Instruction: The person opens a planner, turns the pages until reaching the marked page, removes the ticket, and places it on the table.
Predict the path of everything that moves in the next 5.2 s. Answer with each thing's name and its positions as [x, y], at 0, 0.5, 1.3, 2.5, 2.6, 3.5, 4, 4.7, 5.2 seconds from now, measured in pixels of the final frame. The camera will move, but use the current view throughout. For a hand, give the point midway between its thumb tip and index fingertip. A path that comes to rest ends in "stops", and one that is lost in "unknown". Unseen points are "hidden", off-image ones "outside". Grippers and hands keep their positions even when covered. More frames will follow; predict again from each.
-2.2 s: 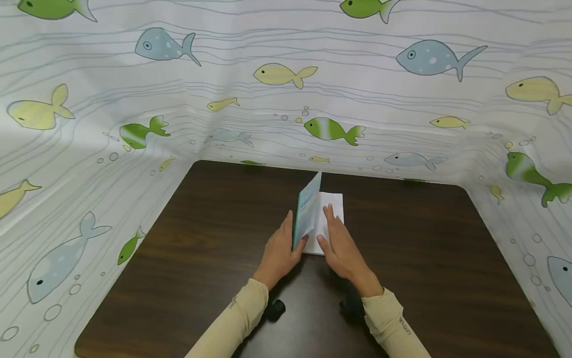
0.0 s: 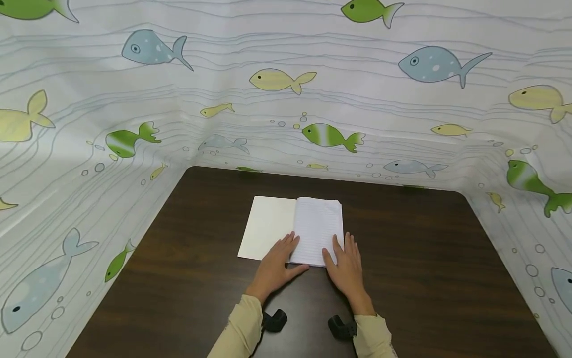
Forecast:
left hand: [298, 253] [293, 249] [270, 235] [297, 256] [297, 256] [299, 256] [298, 255] [295, 248] [294, 248]

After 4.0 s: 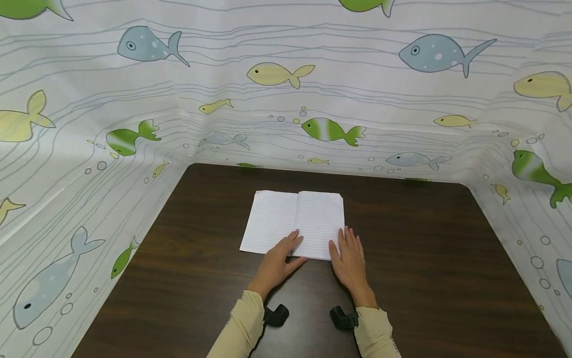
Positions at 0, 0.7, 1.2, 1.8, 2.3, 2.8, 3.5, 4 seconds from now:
left hand: [299, 250] [296, 243] [295, 243] [289, 243] [274, 233] [267, 228] [298, 252] [300, 254]

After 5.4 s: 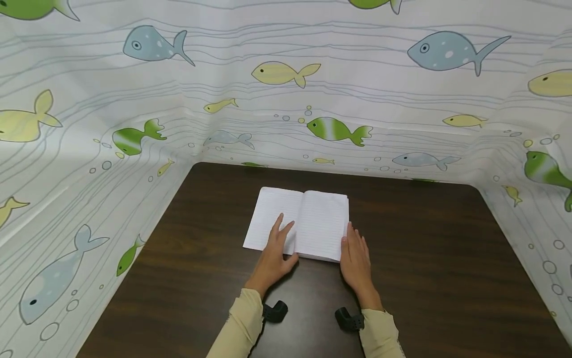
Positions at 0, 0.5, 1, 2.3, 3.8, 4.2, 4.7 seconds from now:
left hand: [291, 240] [280, 231] [292, 240] [305, 253] [286, 236] [273, 234] [296, 236]

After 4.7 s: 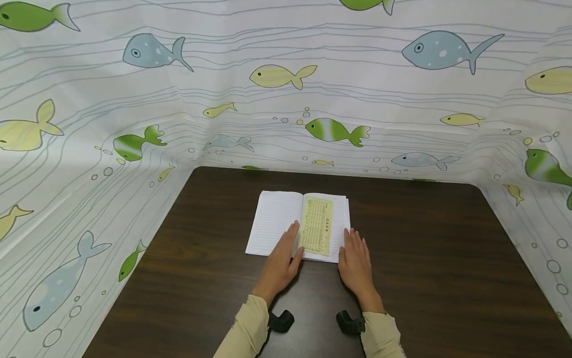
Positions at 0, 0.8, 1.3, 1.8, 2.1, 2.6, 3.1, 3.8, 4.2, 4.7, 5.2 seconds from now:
yellow paper ticket: [316, 227] [316, 227] [318, 227] [319, 229] [323, 226] [354, 221] [379, 222] [379, 226] [378, 228] [377, 227] [382, 225]
left hand: [295, 238] [302, 248] [307, 252] [308, 254] [307, 249] unknown
right hand: [340, 241] [333, 242] [325, 248] [324, 253] [330, 250] [364, 237] [392, 241] [400, 248] [401, 248] [382, 238] [375, 232]

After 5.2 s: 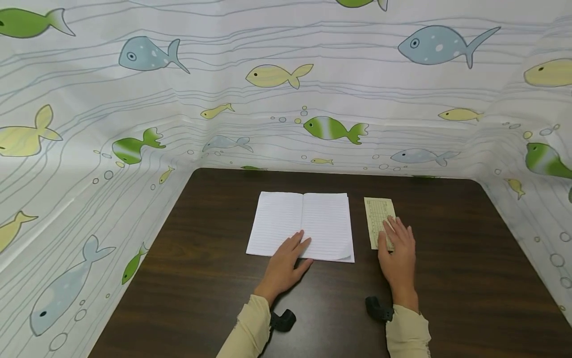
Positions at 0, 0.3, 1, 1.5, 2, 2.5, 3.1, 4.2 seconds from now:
light blue planner notebook: [302, 227] [302, 227] [302, 227] [302, 227] [302, 227] [301, 228] [299, 224] [322, 227]
left hand: [306, 251] [306, 253] [306, 253] [306, 253] [262, 238] [255, 234] [240, 226] [307, 257]
right hand: [375, 230] [332, 239] [314, 249] [316, 248] [316, 249] [317, 250] [322, 249] [325, 248]

